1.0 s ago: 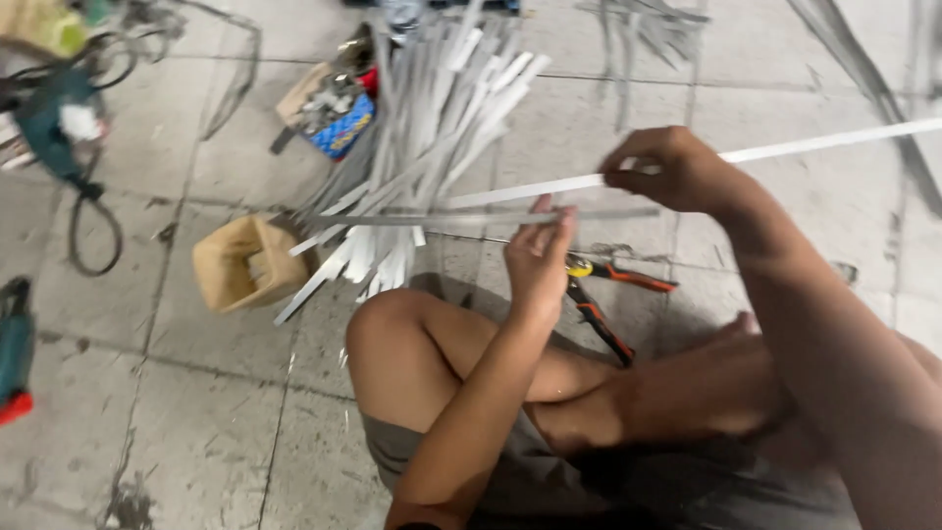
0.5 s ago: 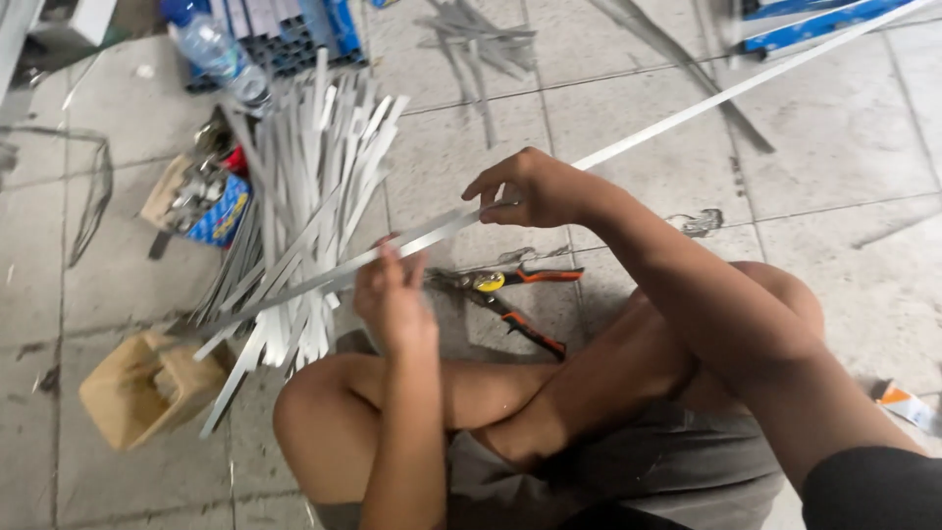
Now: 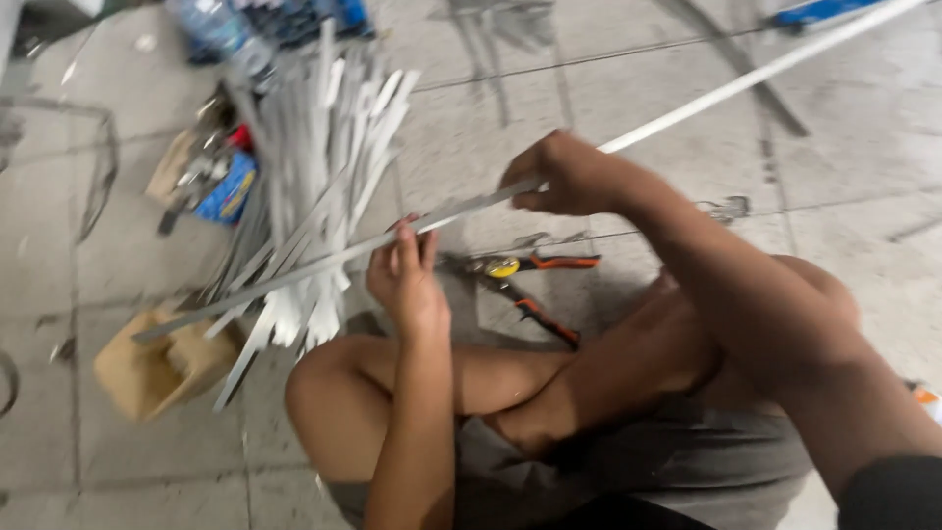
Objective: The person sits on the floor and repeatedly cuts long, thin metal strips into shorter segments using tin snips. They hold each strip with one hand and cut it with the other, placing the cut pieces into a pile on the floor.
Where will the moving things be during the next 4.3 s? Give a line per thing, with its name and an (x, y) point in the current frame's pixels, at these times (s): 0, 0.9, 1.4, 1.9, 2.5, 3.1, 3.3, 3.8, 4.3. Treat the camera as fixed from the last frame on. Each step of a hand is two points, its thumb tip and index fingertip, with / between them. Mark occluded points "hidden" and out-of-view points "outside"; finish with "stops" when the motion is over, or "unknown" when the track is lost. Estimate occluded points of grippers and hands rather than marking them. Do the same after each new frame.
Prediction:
long metal strip: (648, 130) (469, 202) (463, 204) (461, 196) (471, 196) (491, 192) (498, 191) (503, 191) (496, 187)
short metal template strip: (339, 259) (333, 251) (342, 251) (343, 239) (342, 236) (363, 231) (371, 230) (367, 235) (362, 233)
left hand: (403, 231)/(405, 232) (383, 234)/(396, 236) (364, 237)/(372, 235) (238, 280)/(210, 297) (205, 289)/(145, 314) (195, 285)/(152, 299) (199, 283)/(158, 295) (216, 275)/(171, 291) (210, 277)/(168, 293)
right hand: (520, 202)/(507, 192) (495, 197)/(492, 188) (496, 194)/(490, 191) (518, 170)/(500, 165) (522, 169)/(510, 159) (546, 167)/(536, 157) (559, 170)/(548, 160) (546, 172)/(532, 171) (534, 176)/(524, 173)

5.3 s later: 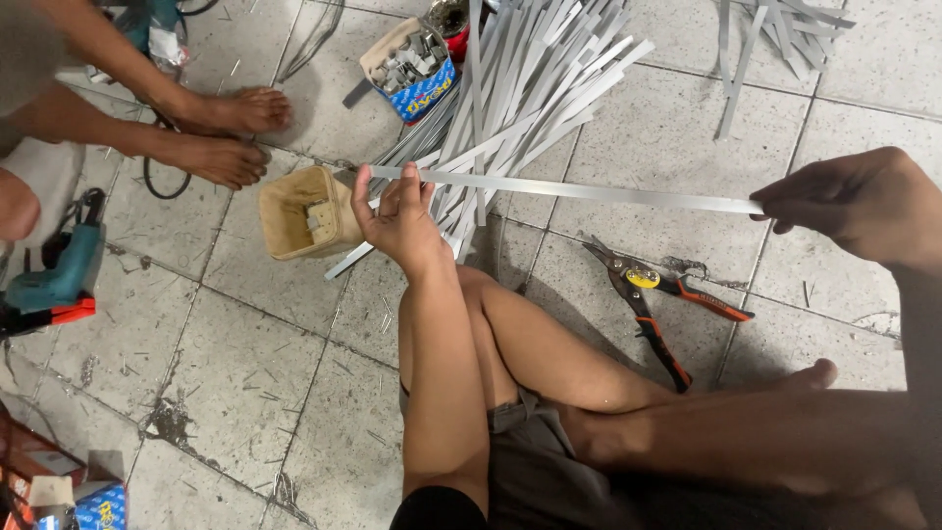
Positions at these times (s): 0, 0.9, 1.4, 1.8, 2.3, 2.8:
long metal strip: (729, 205) (730, 199) (725, 202) (707, 198) (674, 182) (677, 177)
short metal template strip: (564, 190) (571, 181) (538, 190) (496, 198) (439, 180) (439, 178)
orange-handled tin snips: (658, 297) (658, 297) (658, 297) (658, 297) (675, 289) (643, 285)
left hand: (408, 168)/(366, 168) (477, 171)/(461, 172) (694, 204)/(690, 211) (647, 198)/(642, 191) (585, 177)/(585, 174) (575, 172)/(573, 171)
right hand: (776, 205)/(759, 198) (777, 204)/(763, 194) (748, 201)/(740, 195) (704, 213)/(709, 184) (686, 344)/(697, 288) (622, 335)/(624, 290)

